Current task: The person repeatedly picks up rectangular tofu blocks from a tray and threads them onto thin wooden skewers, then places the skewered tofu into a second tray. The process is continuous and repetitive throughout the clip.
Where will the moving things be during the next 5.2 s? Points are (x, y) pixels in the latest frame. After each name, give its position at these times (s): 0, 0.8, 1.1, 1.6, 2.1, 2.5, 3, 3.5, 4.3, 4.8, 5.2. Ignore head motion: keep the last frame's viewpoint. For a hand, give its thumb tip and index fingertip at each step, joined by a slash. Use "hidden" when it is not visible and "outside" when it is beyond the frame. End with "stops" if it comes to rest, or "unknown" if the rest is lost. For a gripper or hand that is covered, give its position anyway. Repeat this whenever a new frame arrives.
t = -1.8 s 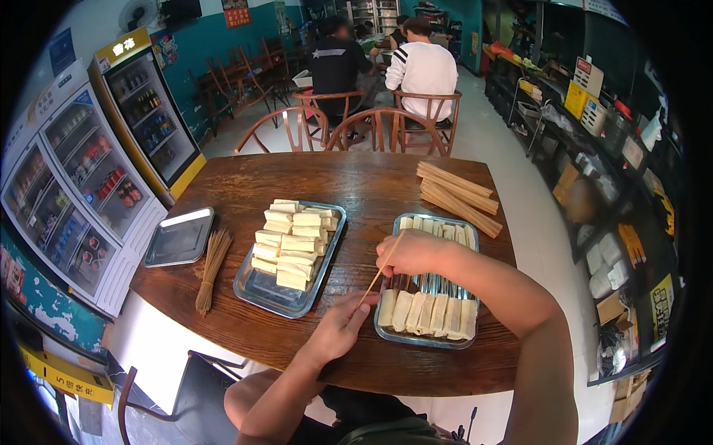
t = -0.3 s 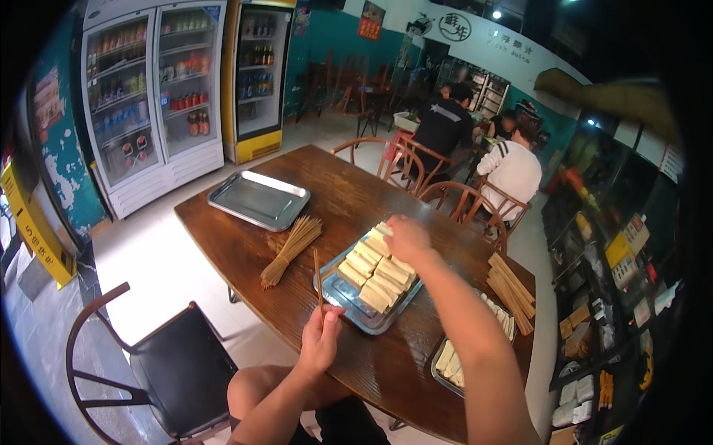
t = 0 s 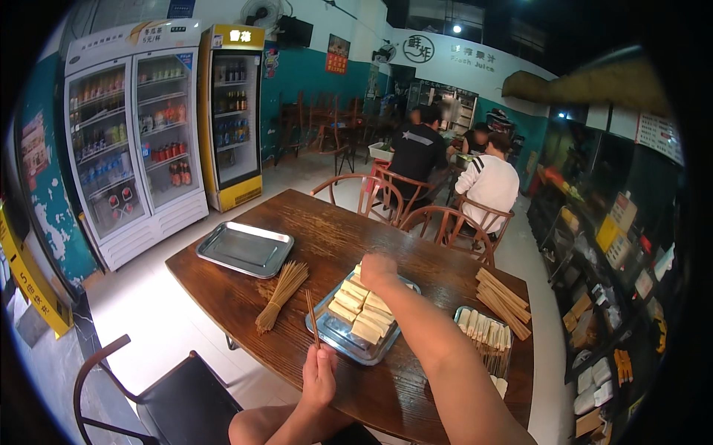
pale rectangular tofu block: (393, 274) (481, 305) (505, 331) (501, 335) (491, 331) (490, 320) (490, 305) (487, 307) (483, 312) (469, 320) (463, 324)
few thin wooden skewers: (313, 319) (342, 337) (379, 316) (407, 337) (412, 338) (403, 335) (427, 336) (426, 343) (426, 340) (420, 340) (421, 338)
left hand: (321, 349)/(333, 355) (336, 353)/(342, 353) (377, 357)/(374, 354) (401, 373)/(400, 367) (404, 374)/(406, 369) (396, 369)/(397, 365) (415, 376)/(418, 368) (413, 384)/(415, 376) (416, 380)/(418, 373) (418, 377)/(419, 370) (422, 377)/(424, 370)
right hand: (365, 270)/(368, 267) (482, 300)/(477, 302) (499, 335)/(494, 327) (496, 346)/(496, 336) (491, 320)/(482, 324) (488, 323)/(479, 313) (494, 306)/(483, 301) (493, 304)/(481, 304) (488, 307)/(476, 307) (483, 312)/(467, 313) (476, 315)/(461, 316)

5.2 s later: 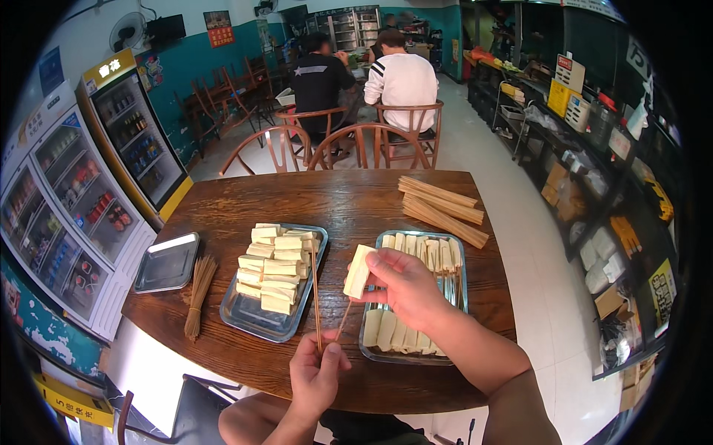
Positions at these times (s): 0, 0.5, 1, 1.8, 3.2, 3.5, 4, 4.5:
pale rectangular tofu block: (359, 271) (383, 238) (387, 247) stops
pale rectangular tofu block: (287, 243) (287, 243) (287, 243) (289, 240) (383, 244) (389, 242) (384, 245) (371, 258)
few thin wooden skewers: (319, 300) (365, 253) (387, 261) (248, 295) (349, 309) (349, 307) (346, 306) (334, 299)
left hand: (336, 345)/(338, 335) (362, 298)/(363, 297) (368, 298)/(365, 302) (269, 333)/(270, 328) (337, 358)/(334, 350) (338, 359)/(337, 351) (336, 357)/(334, 351) (338, 351)/(335, 344)
right hand: (372, 254)/(359, 259) (439, 200)/(433, 200) (444, 197)/(433, 195) (296, 243)/(301, 233) (391, 233)/(380, 235) (398, 231)/(385, 232) (393, 234)/(379, 235) (376, 251)/(362, 248)

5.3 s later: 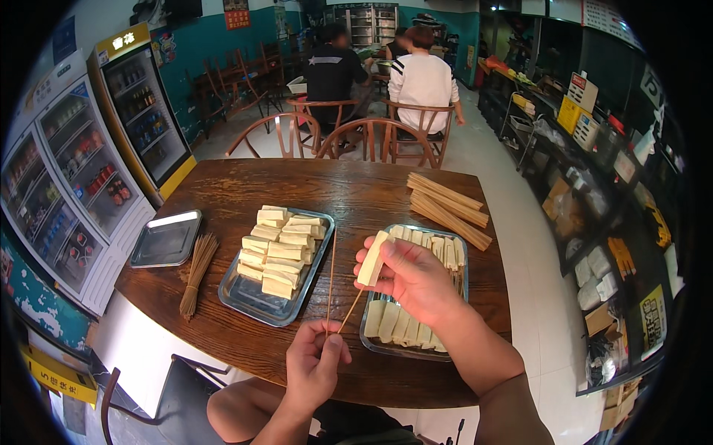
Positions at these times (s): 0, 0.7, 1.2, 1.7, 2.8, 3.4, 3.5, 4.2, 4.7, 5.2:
pale rectangular tofu block: (374, 258) (411, 221) (394, 220) (413, 229) hidden hidden hidden hidden hidden hidden
pale rectangular tofu block: (276, 288) (276, 288) (276, 288) (276, 288) (276, 288) (276, 288) (276, 288) (271, 302) (276, 306) (360, 248)
few thin wooden skewers: (331, 284) (307, 276) (368, 226) (406, 232) (226, 290) (248, 288) (247, 287) (235, 288) (234, 288) (326, 292)
left hand: (337, 335)/(337, 327) (315, 311)/(322, 309) (383, 273)/(379, 270) (400, 266)/(396, 268) (253, 326)/(257, 319) (263, 327)/(268, 320) (263, 326)/(268, 319) (257, 328)/(261, 321) (256, 328)/(256, 321) (310, 339)/(310, 329)
right hand: (387, 243)/(365, 242) (407, 208)/(409, 215) (396, 204)/(396, 211) (430, 224)/(434, 224) (318, 254)/(317, 242) (288, 281)/(277, 280) (291, 284)/(280, 284) (287, 304)/(274, 294) (290, 305)/(278, 296) (363, 225)/(355, 233)

